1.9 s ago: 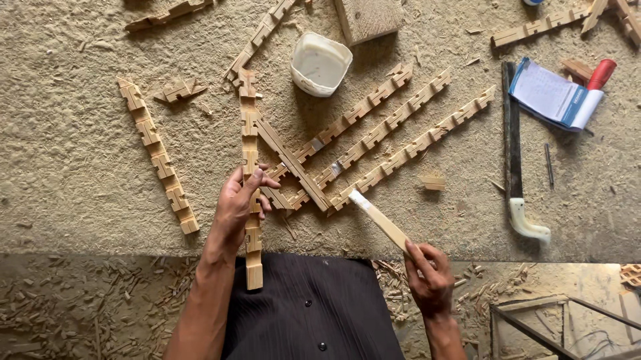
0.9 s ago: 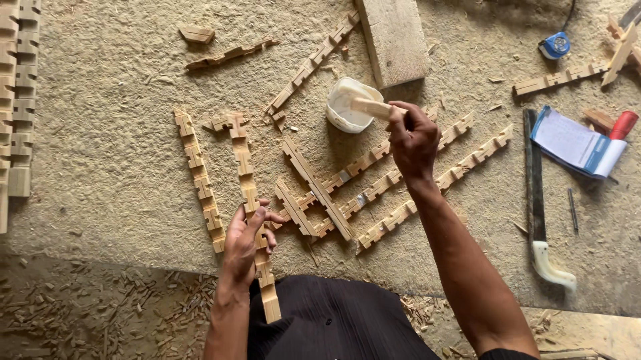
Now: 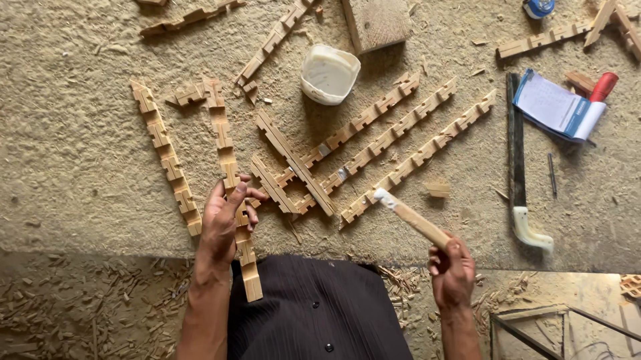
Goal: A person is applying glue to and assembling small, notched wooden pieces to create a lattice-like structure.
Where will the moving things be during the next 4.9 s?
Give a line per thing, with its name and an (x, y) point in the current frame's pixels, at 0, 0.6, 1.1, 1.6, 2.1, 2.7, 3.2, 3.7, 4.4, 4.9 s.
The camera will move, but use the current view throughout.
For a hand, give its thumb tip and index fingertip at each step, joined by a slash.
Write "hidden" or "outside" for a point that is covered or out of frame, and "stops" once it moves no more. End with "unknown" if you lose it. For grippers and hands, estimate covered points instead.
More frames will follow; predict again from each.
flat wooden glue spreader stick: (416, 220) (402, 233) (401, 237) (398, 238) (401, 238) (399, 237) (406, 235) (404, 236) (359, 74) (367, 60)
long notched wooden strip with one square end: (232, 188) (238, 207) (240, 207) (242, 206) (241, 204) (247, 204) (245, 199) (243, 200) (233, 193) (230, 159)
left hand: (244, 185)/(224, 174) (250, 205)/(251, 192) (253, 206)/(255, 195) (256, 203)/(256, 192) (253, 203)/(254, 195) (261, 200)/(262, 189) (258, 198)/(257, 189) (256, 195)/(255, 186) (221, 197)/(247, 187) (250, 167)/(235, 159)
right hand: (452, 242)/(443, 233) (432, 266)/(429, 253) (426, 272)/(422, 261) (426, 268)/(422, 256) (428, 270)/(424, 258) (425, 269)/(422, 257) (432, 267)/(427, 255) (430, 262)/(424, 250) (392, 78)/(387, 75) (311, 224)/(308, 189)

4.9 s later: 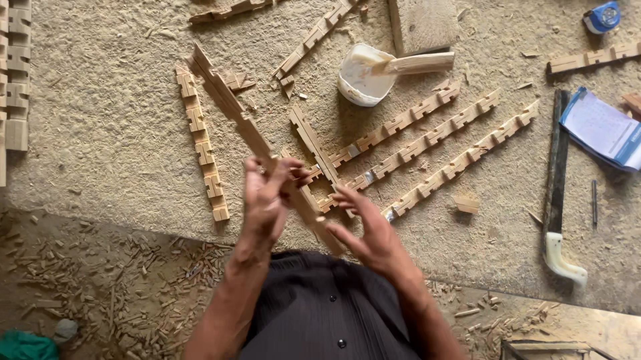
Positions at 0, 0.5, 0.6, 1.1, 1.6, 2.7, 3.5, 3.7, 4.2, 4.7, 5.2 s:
long notched wooden strip with one square end: (264, 152) (364, 152) (363, 158) (359, 158) (355, 157) (351, 149) (350, 149) (350, 146) (351, 144) (346, 137) (348, 139)
left hand: (283, 162)/(269, 153) (328, 190)/(326, 183) (309, 191)/(309, 186) (301, 184)/(299, 178) (308, 185)/(311, 183) (330, 174)/(320, 151) stops
right hand: (335, 225)/(336, 189) (383, 225)/(392, 196) (384, 224)/(392, 196) (382, 213)/(389, 197) (383, 214)/(383, 195) (380, 203)/(382, 191) (377, 203)/(375, 185) (377, 201)/(375, 181) (379, 201)/(382, 184) (373, 193)/(372, 177) (417, 200)/(418, 185)

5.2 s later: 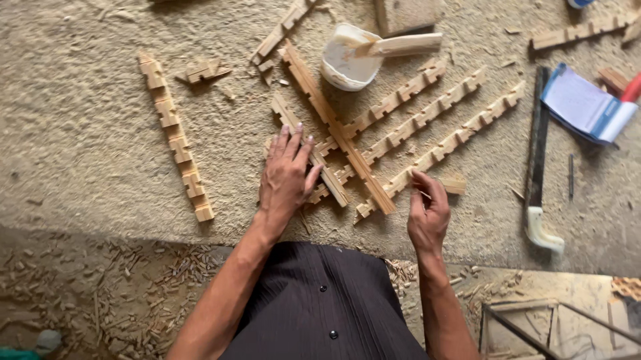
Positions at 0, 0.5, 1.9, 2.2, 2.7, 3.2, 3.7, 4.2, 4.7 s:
long notched wooden strip with pointed ends: (442, 149) (442, 149) (441, 147) (438, 134) (437, 137) (438, 142) (440, 139) (442, 140) (439, 145)
left hand: (322, 166)/(311, 141) (351, 180)/(346, 141) (364, 204)/(354, 202) (363, 202)/(353, 200) (355, 214)/(347, 181) (359, 211)/(348, 187) (360, 201)/(350, 194) (364, 207)/(350, 201) (351, 182)/(351, 165)
right hand: (410, 187)/(410, 172) (385, 214)/(389, 194) (384, 214)/(385, 196) (384, 212)/(383, 194) (370, 211)/(371, 193) (363, 206)/(367, 188) (376, 203)/(374, 187) stops

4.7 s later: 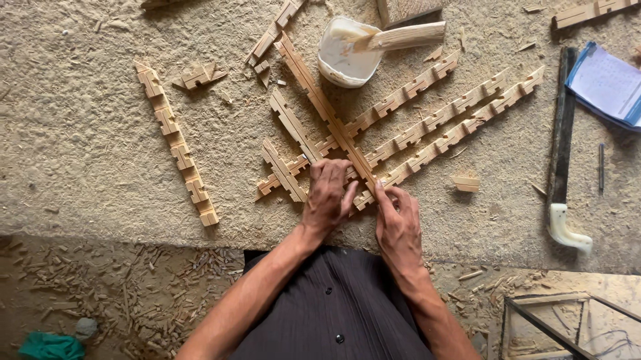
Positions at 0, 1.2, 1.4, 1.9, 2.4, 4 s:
long notched wooden strip with one square end: (333, 121) (336, 133) (330, 136) (333, 138) (335, 139) (343, 145)
left hand: (354, 182)/(352, 164) (354, 178)/(352, 165) (341, 171)/(340, 157) (330, 160)/(333, 145) (330, 160)/(335, 144) (375, 231)/(362, 208)
right hand: (381, 206)/(375, 184) (370, 194)/(368, 179) (353, 185)/(353, 165) (361, 182)/(352, 163) (385, 199)/(372, 170) outside

